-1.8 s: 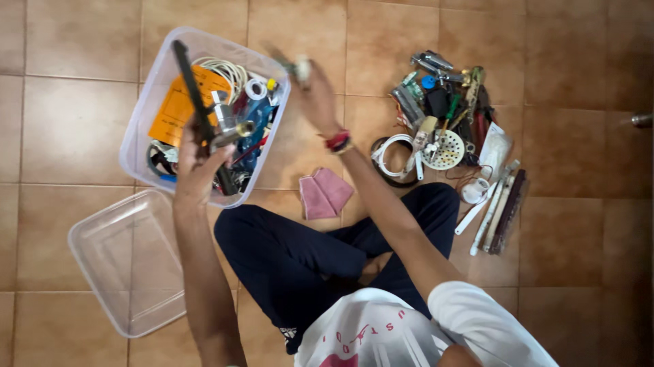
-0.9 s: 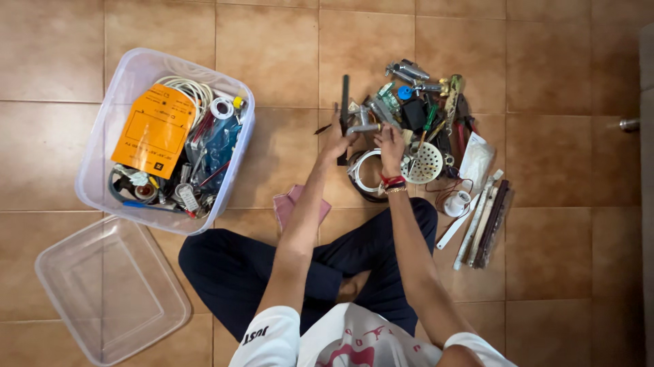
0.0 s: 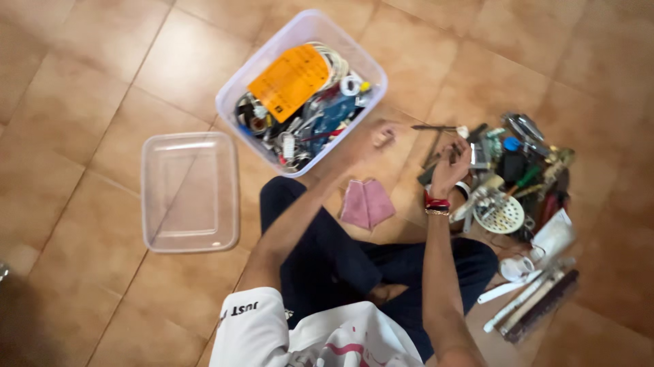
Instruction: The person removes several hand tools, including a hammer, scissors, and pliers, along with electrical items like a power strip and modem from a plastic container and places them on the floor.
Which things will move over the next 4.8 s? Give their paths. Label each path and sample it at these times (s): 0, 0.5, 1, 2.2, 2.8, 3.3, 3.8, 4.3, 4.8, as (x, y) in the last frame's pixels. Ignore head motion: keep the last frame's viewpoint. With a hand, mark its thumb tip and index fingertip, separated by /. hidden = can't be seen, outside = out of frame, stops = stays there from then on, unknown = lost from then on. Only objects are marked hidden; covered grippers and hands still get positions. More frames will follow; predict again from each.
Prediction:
black flat bar and chrome tap: (448, 161) (434, 148) (434, 148) hidden hidden hidden hidden hidden hidden
orange printed card: (289, 82) (289, 82) (287, 74) (457, 155) (477, 156) stops
coiled grey cable: (251, 114) (251, 114) (251, 114) (251, 114) (261, 113) (263, 120) (315, 93) (348, 104) (323, 118)
black cable with yellow plugs: hidden hidden hidden (281, 96) (281, 96) (281, 96) (281, 96) (286, 90) (287, 77)
left hand: (395, 139)/(398, 126) (332, 116)/(311, 95) (316, 100)/(309, 92) (293, 125)/(296, 115) (273, 129)/(264, 96) (270, 113)/(271, 89) (289, 87)/(282, 73) (309, 101)/(305, 93) (318, 91)/(306, 78)
right hand: (448, 147)/(458, 138) (357, 133)/(362, 121) (355, 136)/(362, 126) (462, 148)/(483, 135) (420, 139)/(438, 124) (300, 127)/(309, 105) (331, 95)/(334, 95) (369, 90)/(365, 101) (348, 94)/(343, 94)

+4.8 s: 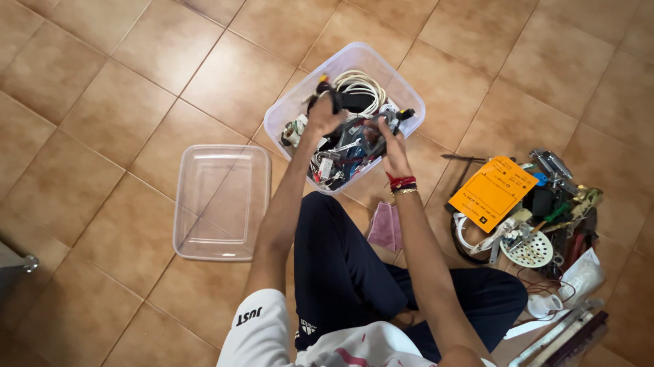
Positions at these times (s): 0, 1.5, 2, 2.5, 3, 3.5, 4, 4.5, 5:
coiled grey cable: (362, 140) (415, 134) (475, 183) (586, 348) outside outside stops
black cable with yellow plugs: (325, 100) (433, 117) (492, 179) (609, 353) outside outside stops
coiled white cable: (357, 95) (351, 95) (452, 156) (564, 304) outside outside stops
red pen-like tool: hidden (367, 60) (500, 164) (620, 339) outside hidden hidden hidden hidden
blue and clear plastic tool packets: (364, 138) (364, 138) (364, 138) (364, 138) (364, 138) (364, 138) (365, 127) (365, 117) (371, 104)
left hand: (351, 115)/(339, 102) (374, 85)/(372, 84) (476, 198)/(476, 167) (570, 353)/(587, 326) outside/(577, 366) (560, 317)/(578, 301) (390, 130)/(393, 122) (371, 138)/(352, 113) (360, 125)/(348, 100)
right hand: (383, 120)/(377, 120) (423, 116)/(415, 112) (479, 172)/(471, 174) (595, 340)/(598, 339) outside (586, 331)/(604, 334) (464, 188)/(469, 181) (377, 118)/(385, 105) (392, 102)/(403, 95)

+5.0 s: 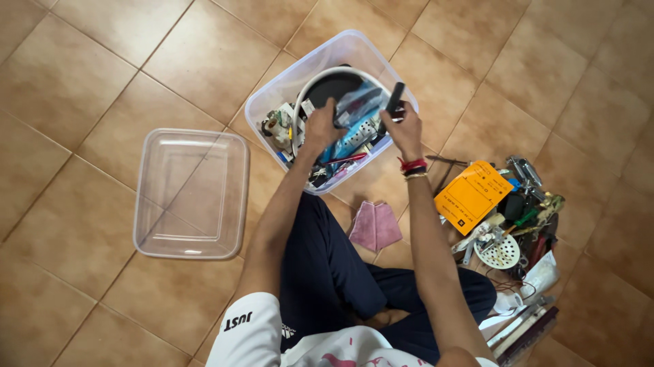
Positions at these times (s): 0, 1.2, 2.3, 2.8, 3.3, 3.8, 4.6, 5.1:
blue and clear plastic tool packets: (360, 114) (499, 205) (487, 200) stops
power strip with red cord: (353, 140) (353, 140) (353, 140) (353, 140) (353, 140) (353, 140) (366, 127) (436, 164)
left hand: (345, 132)/(334, 104) (470, 210)/(466, 183) (327, 152)/(318, 142) (322, 169)/(314, 145) (332, 166)/(312, 145) (347, 143)/(324, 128) (353, 129)/(339, 115) (362, 139)/(353, 146)
right hand: (382, 112)/(393, 106) (520, 204)/(542, 206) (383, 180)/(393, 166) (380, 185)/(387, 173) (364, 165)/(370, 153) (362, 174)/(369, 164) (382, 159)/(376, 151) (433, 175)/(439, 167)

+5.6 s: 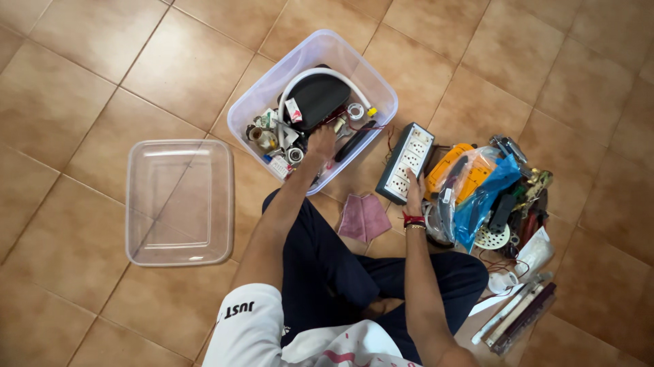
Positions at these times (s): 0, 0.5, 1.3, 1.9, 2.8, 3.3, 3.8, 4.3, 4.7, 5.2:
power strip with red cord: (406, 163) (395, 171) (397, 162) (397, 162) (397, 162) (397, 162) (397, 162) (397, 162) (397, 162) (393, 157)
coiled red wire: hidden hidden hidden hidden (334, 113) (334, 113) (334, 113) (334, 113) (334, 113) (319, 119)
white flexible hose: (310, 71) (310, 71) (320, 78) (565, 98) (554, 211) stops
black modem box: (317, 97) (317, 97) (322, 108) (328, 92) (324, 91) (343, 98) (493, 185) (492, 188) (490, 193) (490, 193)
left hand: (331, 143)/(331, 129) (325, 131)/(308, 89) (304, 95)/(293, 87) (323, 119)/(305, 86) (319, 94)/(303, 88) (329, 132)/(313, 106) (469, 205)/(488, 192) (394, 177)/(397, 168) (318, 124)/(320, 120) (327, 140)/(325, 132)
right hand: (410, 169)/(410, 164) (395, 173)/(408, 174) (353, 105)/(361, 99) (558, 181)/(561, 177) (504, 198)/(535, 200) (386, 154)/(385, 135) (504, 198)/(499, 193) (508, 194)/(520, 196) (373, 178)/(389, 160) (369, 181)/(398, 158)

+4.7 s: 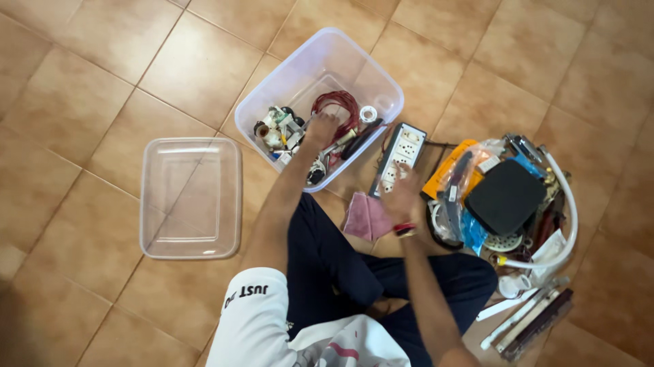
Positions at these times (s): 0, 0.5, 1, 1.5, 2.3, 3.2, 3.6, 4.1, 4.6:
power strip with red cord: (401, 161) (406, 160) (457, 159) (424, 152) (423, 158) (435, 160) stops
coiled red wire: (335, 110) (332, 120) (414, 81) (401, 137) (409, 152) stops
black remote control bunched with slim tools: (362, 139) (362, 139) (362, 139) (362, 139) (362, 139) (364, 161) (365, 128) (435, 202) (410, 203)
left hand: (332, 125)/(334, 121) (340, 141)/(338, 133) (404, 89)/(403, 92) (397, 140)/(399, 142) (343, 133)/(333, 125) (374, 159)/(368, 163) (368, 124)/(372, 127) (425, 211)/(421, 195) (398, 200)/(408, 185)
right hand: (385, 180)/(402, 163) (381, 183)/(412, 161) (448, 187)/(466, 165) (403, 170)/(431, 154) (411, 178)/(423, 167) (382, 166)/(385, 159) (391, 183)/(391, 179) (370, 242)/(369, 225) (378, 240)/(374, 225)

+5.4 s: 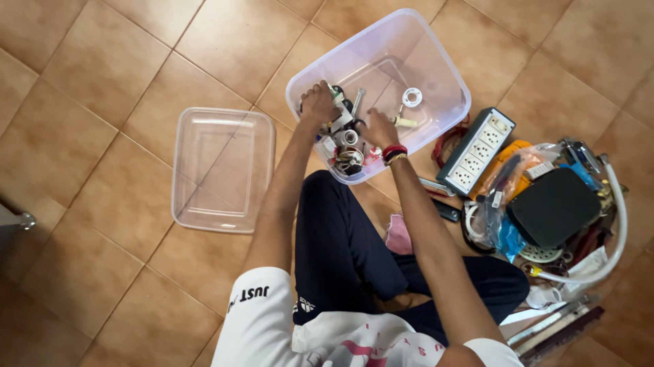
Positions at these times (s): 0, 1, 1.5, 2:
clear plastic container: (378, 96) (386, 95) (379, 81) (432, 118)
left hand: (340, 113)/(322, 87) (320, 77)/(313, 72) (373, 115)/(361, 107) (449, 182)/(438, 169)
right hand: (359, 126)/(369, 114) (417, 141)/(441, 131) (395, 140)/(404, 134) (476, 147)/(452, 136)

